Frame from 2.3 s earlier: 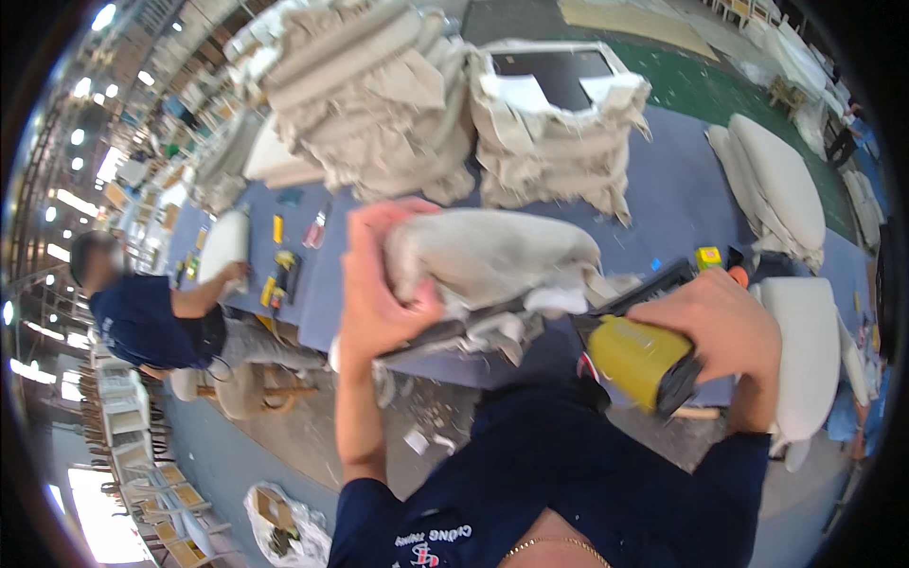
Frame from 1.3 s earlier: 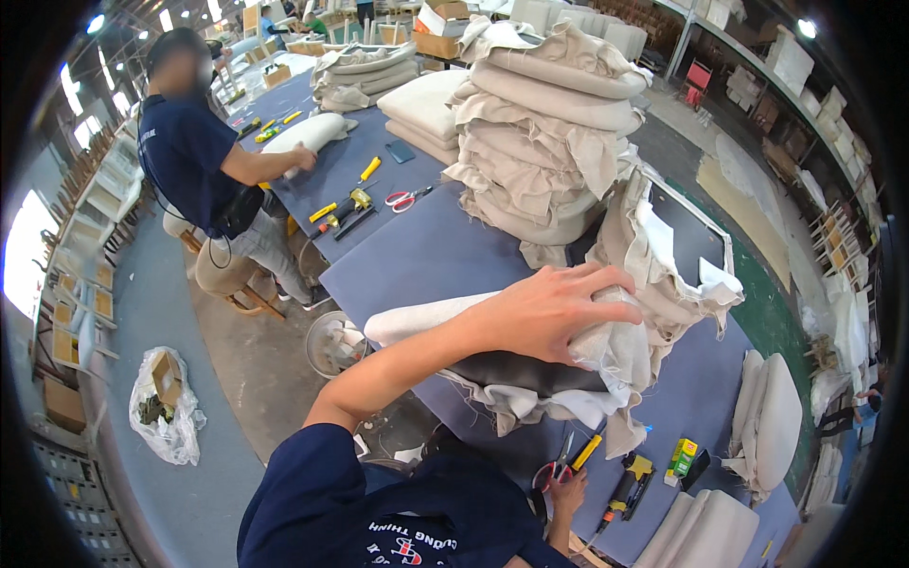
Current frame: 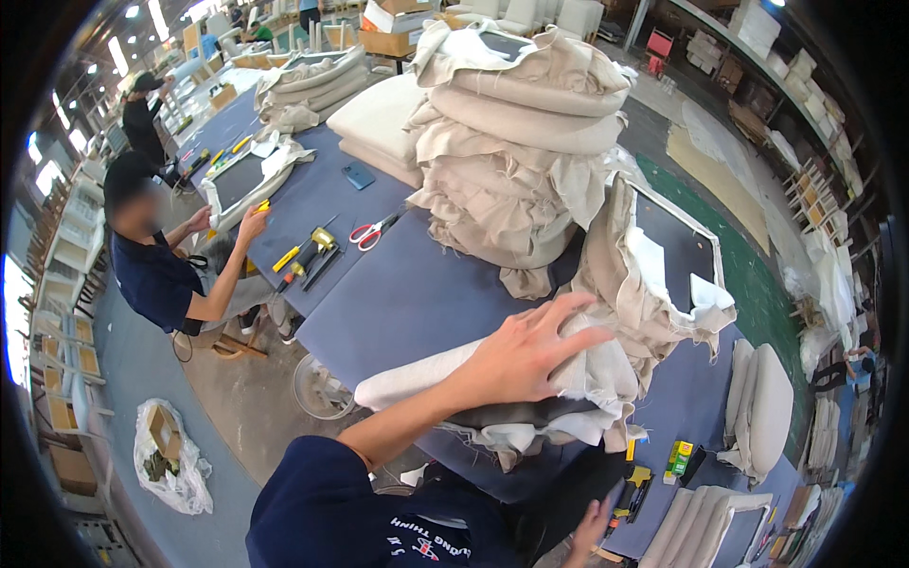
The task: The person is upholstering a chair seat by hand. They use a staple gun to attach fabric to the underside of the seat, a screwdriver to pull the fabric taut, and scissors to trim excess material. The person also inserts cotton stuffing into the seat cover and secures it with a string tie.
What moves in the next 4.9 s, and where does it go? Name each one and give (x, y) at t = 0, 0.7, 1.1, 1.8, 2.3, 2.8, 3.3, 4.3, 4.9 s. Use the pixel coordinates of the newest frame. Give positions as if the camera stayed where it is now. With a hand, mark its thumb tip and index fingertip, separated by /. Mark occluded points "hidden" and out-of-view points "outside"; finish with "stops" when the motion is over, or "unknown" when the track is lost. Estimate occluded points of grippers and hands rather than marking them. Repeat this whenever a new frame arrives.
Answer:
beige fabric-covered chair seat with black underside: (497, 390) (534, 382) (550, 393) (588, 398) (570, 431) (551, 424) (551, 424) (495, 429) (499, 427)
wad of white cotton stuffing: hidden hidden (607, 372) (647, 366) (674, 361) (641, 330) (678, 345) (612, 399) (618, 392)
small tuft of white cotton stuffing: hidden hidden hidden hidden hidden hidden hidden (657, 290) (669, 409)
left hand: (556, 377)/(606, 333) (557, 366)/(579, 315) (597, 370)/(608, 348) (615, 357)/(622, 333) (629, 374)/(642, 340) (635, 336)/(640, 321) (669, 352)/(648, 360) (574, 462)/(611, 440) (576, 451)/(614, 443)
right hand: (597, 502)/(607, 496) (595, 450)/(604, 433) (584, 402)/(621, 377) (500, 456)/(514, 457) (679, 393)/(684, 375) (651, 337)/(647, 317) (702, 324)/(678, 347) (661, 290)/(651, 290) (683, 417)/(676, 395)

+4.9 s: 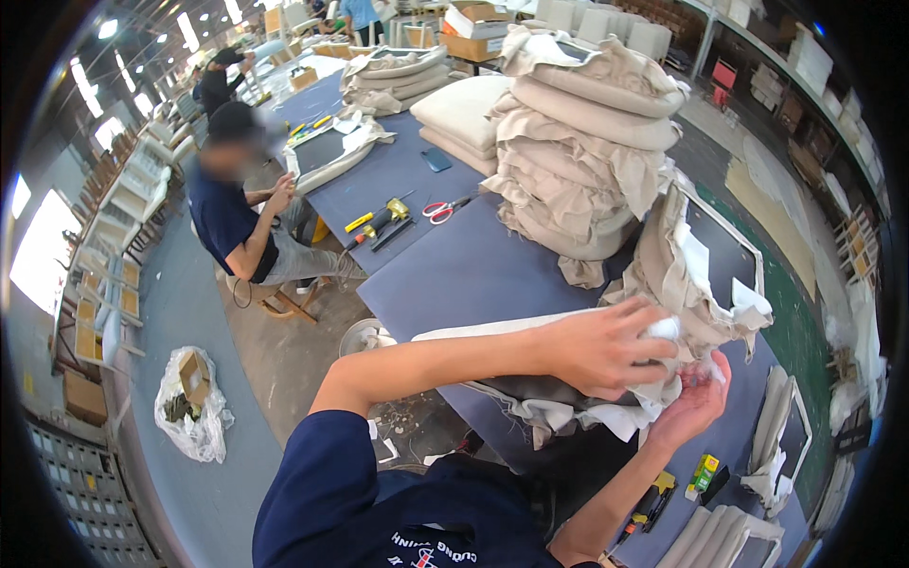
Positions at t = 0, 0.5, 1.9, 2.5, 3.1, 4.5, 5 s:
beige fabric-covered chair seat with black underside: (547, 376) (597, 372) (482, 312) (524, 331) (568, 342) (583, 355) (586, 353)
wad of white cotton stuffing: (662, 329) (675, 289) hidden (479, 211) (580, 214) (594, 249) (603, 271)
thin dark metal stuffing rod: hidden hidden hidden hidden (704, 411) (614, 357) (615, 373)
left hand: (620, 392)/(656, 378) (674, 335)/(668, 328) (452, 179)/(449, 157) (475, 251)/(472, 242) (569, 266)/(575, 251) (603, 335)/(596, 300) (597, 365)/(603, 337)
right hand: (719, 377)/(713, 357) (691, 372)/(707, 362) (635, 416)/(637, 416) (571, 406)/(574, 390) (732, 385)/(723, 381) (621, 381)/(626, 380) (616, 378)/(618, 379)

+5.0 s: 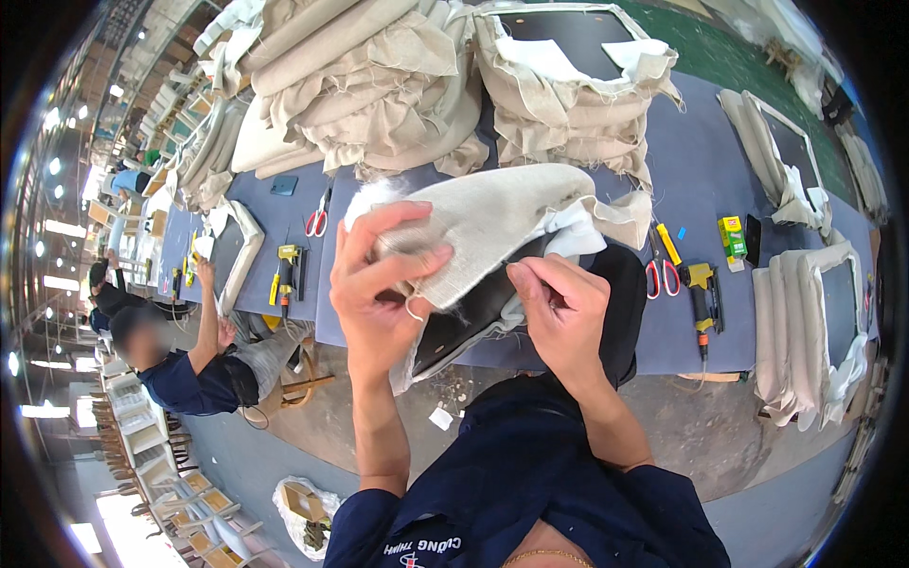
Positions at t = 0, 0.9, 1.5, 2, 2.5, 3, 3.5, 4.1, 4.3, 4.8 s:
beige fabric-covered chair seat with black underside: (483, 256) (481, 290) (487, 346) (541, 347) (519, 348) (548, 327) (618, 306) (609, 292) (607, 289) (612, 286)
wad of white cotton stuffing: (375, 199) (396, 257) (475, 299) (556, 336) (553, 328) (603, 326) (679, 328) (680, 316) (680, 314) (671, 304)
left hand: (460, 290)/(444, 255) (492, 362)/(486, 324) (508, 427)/(512, 323) (579, 469)/(592, 346) (568, 448)/(580, 347) (581, 470)/(629, 349) (615, 438)/(691, 365) (625, 426)/(694, 350) (626, 424)/(692, 347) (621, 417)/(683, 342)
right hand: (513, 270)/(517, 268) (540, 299)/(542, 299) (566, 380)/(565, 364) (647, 436)/(660, 427) (601, 408)/(617, 410) (627, 421)/(641, 419) (654, 407)/(655, 410) (661, 388)/(664, 397) (663, 384)/(668, 395) (659, 389)/(660, 386)

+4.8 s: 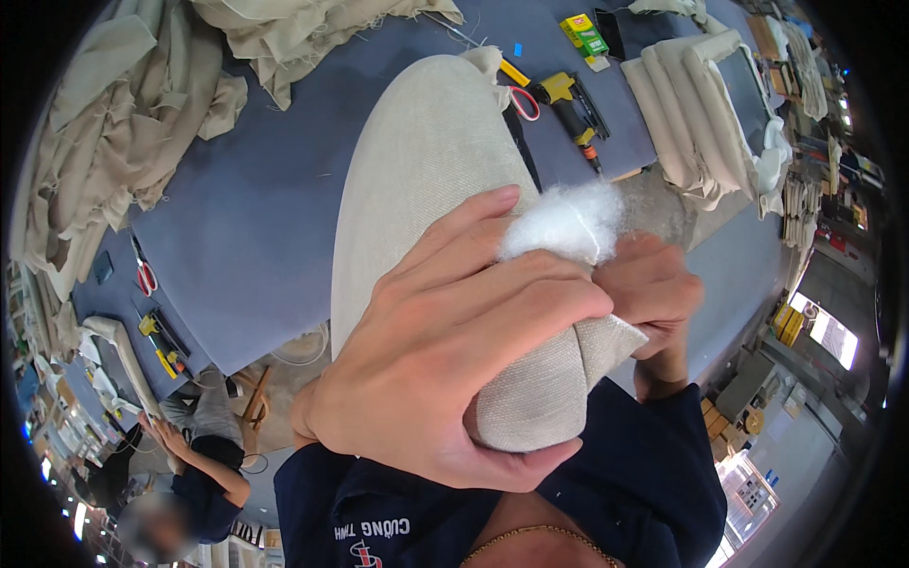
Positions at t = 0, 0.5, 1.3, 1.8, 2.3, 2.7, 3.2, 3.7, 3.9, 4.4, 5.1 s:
beige fabric-covered chair seat with black underside: (447, 234) (438, 238) (441, 224) (444, 232) (471, 196) (467, 187) (467, 185) (470, 191) (473, 201) (430, 252) (395, 266)
wad of white cotton stuffing: (564, 224) (581, 229) (560, 215) (559, 211) (485, 192) (434, 181) (382, 192) (382, 205) (394, 209) (361, 201) (459, 218)
thin dark metal stuffing rod: hidden hidden hidden hidden (533, 314) (491, 274) (477, 294) (455, 296) (454, 303) hidden hidden
left hand: (547, 421)/(607, 307) (567, 415)/(616, 309) (561, 412)/(602, 308) (557, 404)/(599, 310) (473, 405)/(500, 281) (464, 362)/(491, 242) (452, 388)/(461, 249) (465, 429)/(439, 250) (471, 434)/(441, 253) (465, 393)/(473, 238) (508, 405)/(543, 288)
right hand: (584, 341)/(582, 320) (616, 353)/(611, 325) (603, 348)/(616, 322) (586, 349)/(603, 334) (563, 327)/(578, 305) (521, 296)/(523, 275) (511, 304)/(517, 285) (489, 309)/(503, 291) (484, 322)/(496, 299) (526, 318)/(527, 305) (543, 350)/(548, 318)

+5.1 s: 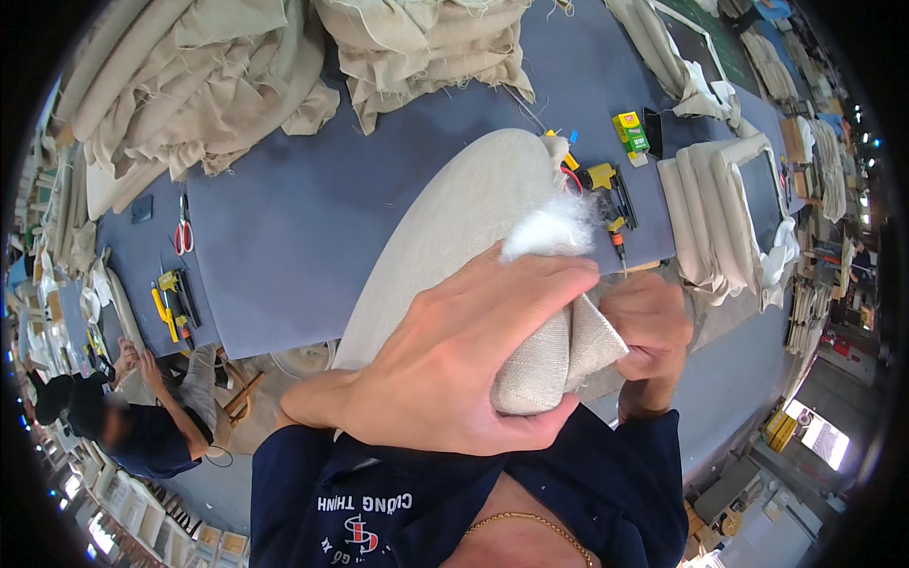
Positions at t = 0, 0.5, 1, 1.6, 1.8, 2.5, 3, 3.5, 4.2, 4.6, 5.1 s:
beige fabric-covered chair seat with black underside: (476, 270) (470, 275) (432, 280) (356, 369) (361, 380) (377, 436) (377, 436) (339, 380) (315, 420) (307, 427) (304, 342)
wad of white cotton stuffing: (550, 231) (557, 235) (564, 217) (447, 156) (451, 160) (327, 143) (316, 79) (226, 107) (208, 133) (204, 27) (290, 239)
thin dark metal stuffing rod: hidden hidden hidden hidden hidden hidden (297, 41) (206, 74) hidden hidden (427, 199)
left hand: (547, 383)/(597, 276) (545, 386)/(599, 277) (568, 379)/(591, 274) (545, 323)/(509, 197) (561, 326)/(517, 186) (322, 160)/(294, 194) (343, 233)/(283, 210) (392, 332)/(300, 327) (364, 315)/(315, 337) (313, 317)/(281, 311) (182, 245)/(231, 258)
right hand: (574, 354)/(580, 334) (573, 344)/(588, 321) (608, 323)/(614, 303) (668, 231)/(675, 220) (624, 28)/(619, 48) (337, 126)/(336, 124) (308, 77)/(334, 86) (221, 104)/(240, 95) (204, 147)/(203, 131) (214, 38)/(221, 33) (307, 257)/(298, 220)

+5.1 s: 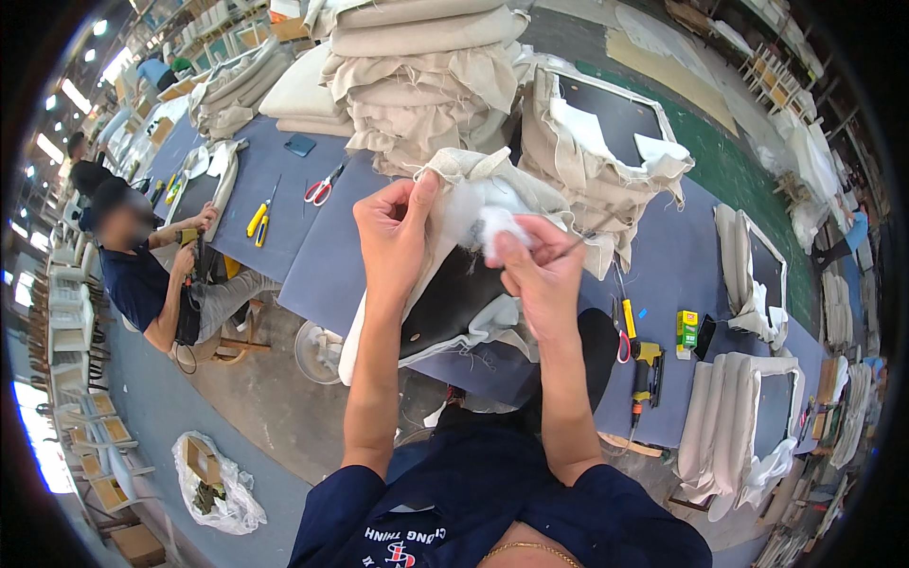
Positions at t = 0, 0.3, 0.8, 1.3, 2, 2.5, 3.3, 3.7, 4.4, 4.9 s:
beige fabric-covered chair seat with black underside: (454, 277) (435, 280) (402, 316) (448, 268) (462, 276) (533, 297) (619, 293) (628, 285) (617, 272) (619, 257)
wad of white cotton stuffing: (490, 223) (462, 215) (514, 216) (458, 217) (482, 238) hidden hidden hidden hidden (634, 284)
thin dark metal stuffing rod: (568, 248) (539, 216) (557, 219) (494, 231) (496, 258) hidden hidden hidden hidden hidden
left hand: (432, 175)/(438, 209) (434, 189)/(444, 217) (475, 210)/(474, 218) (428, 190)/(438, 209) (465, 216)/(459, 233) (590, 298)/(618, 265) (643, 313)/(662, 304) (666, 289)/(667, 288) (652, 277)/(662, 273) (640, 253)/(644, 248)
right hand: (497, 235)/(496, 220) (455, 225)/(456, 219) (496, 221)/(510, 237) (515, 261)/(506, 256) (501, 280)/(501, 271) (576, 344)/(579, 335) (622, 347)/(625, 363) (624, 336)/(627, 334) (624, 320)/(629, 318) (608, 302)/(611, 302)

